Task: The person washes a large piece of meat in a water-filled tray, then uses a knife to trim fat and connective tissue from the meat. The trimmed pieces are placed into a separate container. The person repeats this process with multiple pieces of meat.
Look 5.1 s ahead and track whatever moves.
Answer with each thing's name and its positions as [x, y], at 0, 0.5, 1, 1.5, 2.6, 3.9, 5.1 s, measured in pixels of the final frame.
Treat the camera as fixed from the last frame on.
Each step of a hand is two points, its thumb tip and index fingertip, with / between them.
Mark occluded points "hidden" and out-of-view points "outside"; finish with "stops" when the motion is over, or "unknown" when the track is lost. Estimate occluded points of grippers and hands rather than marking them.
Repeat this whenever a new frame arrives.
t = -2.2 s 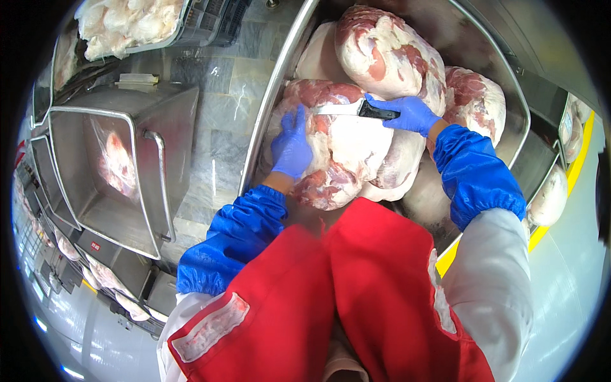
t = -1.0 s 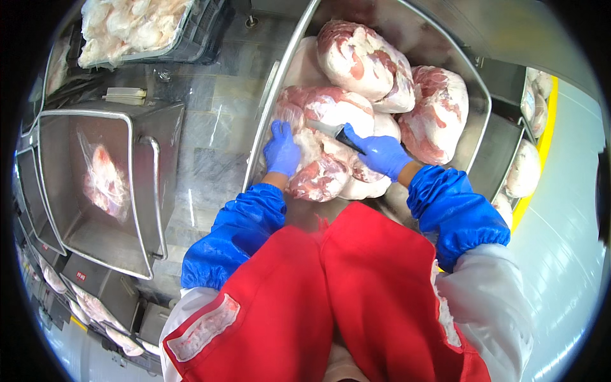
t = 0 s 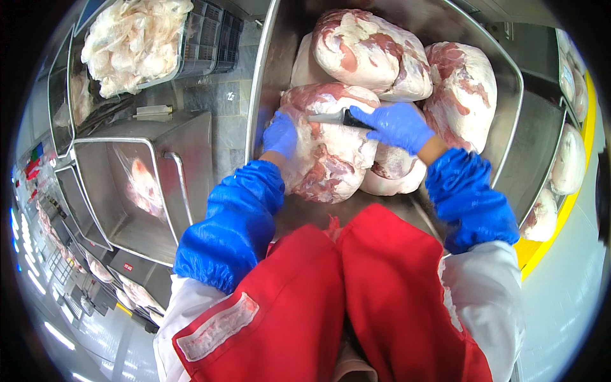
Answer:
black-handled knife: [344, 117] [394, 157] [389, 158] [386, 161] [360, 187] [217, 182] outside
large fatty piece of raw meat: [327, 141] [328, 142] [325, 141] [326, 141] [328, 156] [279, 255] [296, 347]
clear plastic wrap: [294, 131] [304, 88] [292, 130] [317, 141] [256, 171] [95, 307] [293, 321]
left hand: [287, 125]/[279, 118] [301, 77]/[300, 78] [288, 119]/[281, 103] [328, 157]/[325, 149] [232, 156]/[241, 144] [81, 340]/[76, 325] [311, 265]/[335, 253]
right hand: [369, 132]/[353, 111] [409, 192]/[414, 160] [400, 192]/[407, 162] [397, 195]/[404, 165] [372, 220]/[380, 190] [245, 214]/[246, 203] outside

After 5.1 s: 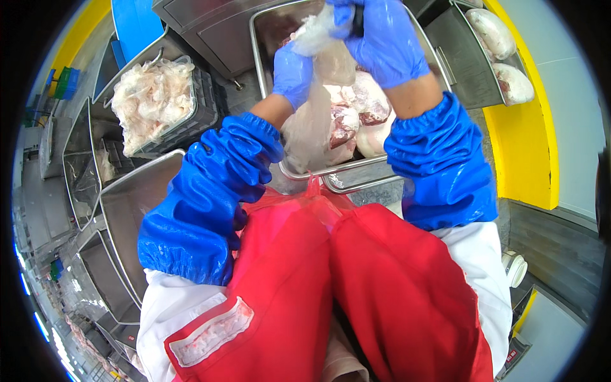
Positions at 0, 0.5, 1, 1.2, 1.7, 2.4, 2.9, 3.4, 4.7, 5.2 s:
black-handled knife: [358, 19] [339, 11] [327, 7] [323, 6] [277, 86] [345, 51] [442, 62] [429, 61] [418, 134] [430, 136]
large fatty piece of raw meat: [344, 117] [344, 117] [353, 104] [314, 96] [315, 96] [334, 102] [384, 118] [367, 128] [369, 131] [371, 129]
clear plastic wrap: [317, 67] [376, 49] [317, 20] [159, 46] [135, 108] [192, 44] [284, 39] [294, 82] [361, 145] [377, 137]
left hand: [311, 49]/[319, 42] outside unknown

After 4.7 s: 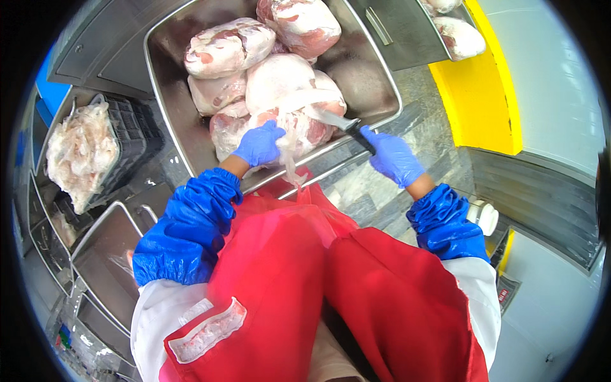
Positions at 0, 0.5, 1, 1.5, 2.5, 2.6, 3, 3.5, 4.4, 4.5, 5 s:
black-handled knife: [347, 126] [362, 124] [375, 98] [359, 95] [327, 82] [332, 83] [335, 98] [323, 89] [331, 84] [329, 81] [310, 83]
large fatty piece of raw meat: [298, 122] [303, 118] [297, 122] [292, 126] [283, 128] [284, 128] [287, 126] [282, 127] [286, 121] [286, 121] [284, 126]
clear plastic wrap: [286, 148] [302, 135] [308, 131] [305, 136] [305, 135] [306, 135] [313, 132] [309, 131] [312, 131] [312, 130] [309, 137]
left hand: [277, 148]/[281, 134] [285, 132]/[299, 105] [301, 135]/[297, 126] [298, 141]/[291, 135] [309, 146]/[302, 147] [309, 145]/[302, 146] [311, 138]/[304, 137] [310, 143]/[305, 141] [322, 140]/[312, 140] [323, 140]/[313, 141] [327, 147]/[319, 148]
right hand: [380, 151]/[371, 128] [395, 144]/[380, 123] [406, 113]/[386, 93] [384, 101]/[372, 91] [356, 69]/[335, 65] [361, 72]/[341, 65] [365, 100]/[344, 88] [348, 81]/[323, 79] [359, 78]/[346, 72] [352, 79]/[339, 74] [321, 66]/[317, 59]

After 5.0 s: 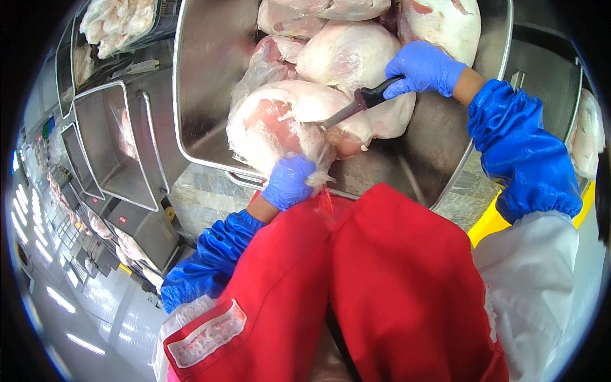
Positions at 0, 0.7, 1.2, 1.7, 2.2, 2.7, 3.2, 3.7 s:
black-handled knife: [360, 103] [375, 146] [370, 126] [372, 116] [430, 170] [418, 164] [372, 151] [293, 162]
large fatty piece of raw meat: [296, 122] [298, 127] [299, 125] [298, 124] [303, 125] [302, 129] [280, 137] [238, 114]
clear plastic wrap: [311, 155] [317, 159] [320, 154] [338, 152] [330, 152] [333, 149] [254, 175] [240, 156]
left hand: [317, 181]/[309, 175] [331, 183]/[331, 170] [342, 189]/[341, 177] [345, 171]/[344, 161] [337, 159]/[335, 148] [326, 137]/[332, 122] [222, 154]/[234, 146] [206, 134]/[219, 117]
right hand: [392, 97]/[398, 80] [417, 176]/[415, 155] [408, 141]/[388, 117] [409, 130]/[393, 103] [439, 208]/[449, 180] [427, 201]/[437, 172] [385, 193]/[397, 159] [343, 200]/[312, 161]

